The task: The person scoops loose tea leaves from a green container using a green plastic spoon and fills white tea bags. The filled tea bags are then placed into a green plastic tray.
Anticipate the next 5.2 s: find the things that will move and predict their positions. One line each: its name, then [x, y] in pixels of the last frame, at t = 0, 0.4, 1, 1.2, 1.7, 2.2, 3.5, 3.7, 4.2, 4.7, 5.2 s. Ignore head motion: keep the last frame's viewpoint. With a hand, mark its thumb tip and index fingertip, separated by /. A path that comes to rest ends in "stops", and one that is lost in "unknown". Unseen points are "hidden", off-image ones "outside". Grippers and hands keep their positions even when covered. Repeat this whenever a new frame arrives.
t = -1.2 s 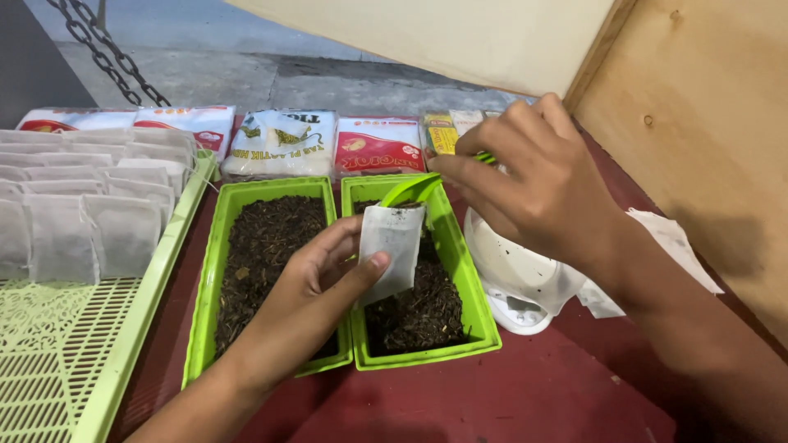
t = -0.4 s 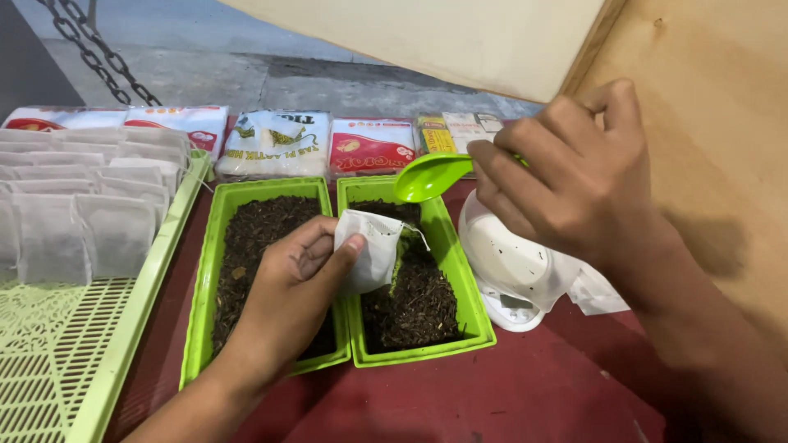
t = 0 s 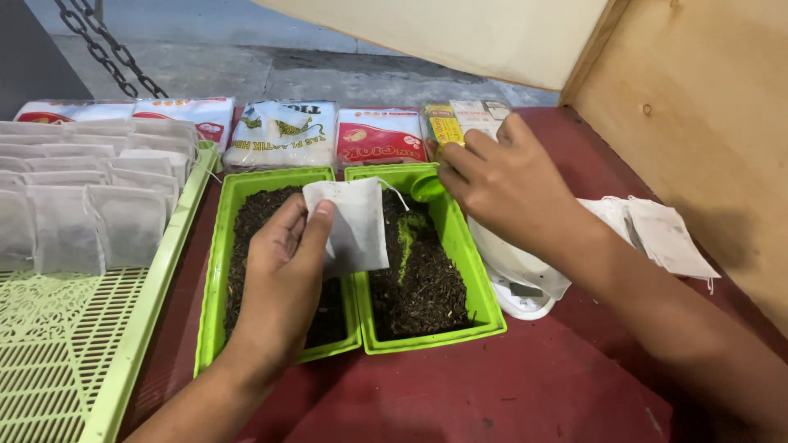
green plastic spoon: [436, 186] [430, 190] [416, 196] [412, 197] [400, 202] [433, 201] [458, 220] [468, 209] [458, 219] [460, 193] [459, 196]
white drawstring tea bag: [350, 225] [333, 215] [328, 214] [328, 214] [329, 216] [336, 221] [354, 241] [382, 250] [377, 256] [385, 255] [387, 249]
left hand: [326, 207]/[347, 203] [311, 201]/[338, 186] [307, 198]/[331, 178] [306, 197]/[331, 181] [305, 200]/[330, 186] [308, 203]/[331, 188] [353, 223]/[368, 203] [377, 238]/[385, 228] [389, 250]/[375, 250] [362, 223]/[388, 208] [370, 229]/[369, 243]
right hand: [458, 151]/[458, 169] [446, 179]/[467, 197] [404, 191]/[421, 201] [408, 186]/[411, 180] [426, 212]/[400, 198] [450, 195]/[453, 199] [473, 193]/[458, 201] [485, 180]/[448, 174] [477, 192]/[463, 203] [486, 168]/[462, 165] [480, 172]/[464, 174]

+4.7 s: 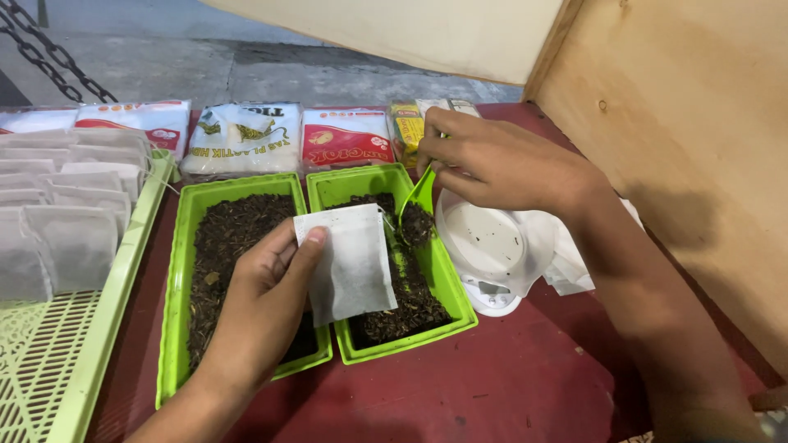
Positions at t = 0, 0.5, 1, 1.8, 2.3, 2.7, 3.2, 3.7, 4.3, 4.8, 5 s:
green plastic spoon: [422, 194] [421, 198] [409, 234] [413, 244] stops
white drawstring tea bag: [347, 262] [349, 255] [355, 250] [481, 213] [499, 198] [493, 217] [499, 226] [493, 221] [493, 221] [493, 221] [508, 215]
left hand: [320, 234]/[347, 216] [329, 239]/[329, 252] [332, 239]/[344, 264] [381, 275]/[394, 274] [481, 231]/[471, 179] [490, 192]/[491, 172] [484, 216]/[486, 199] [433, 186]/[433, 171] [453, 198]/[454, 183] [494, 192]/[474, 169] [497, 197]/[487, 160]
right hand: [443, 172]/[420, 168] [438, 175]/[424, 176] [431, 201]/[391, 193] [528, 183]/[521, 185] [536, 169]/[528, 169] [520, 194]/[522, 166] [526, 210]/[523, 182] [536, 197]/[538, 172] [517, 209]/[510, 202] [525, 193]/[515, 197] [547, 184]/[527, 194]

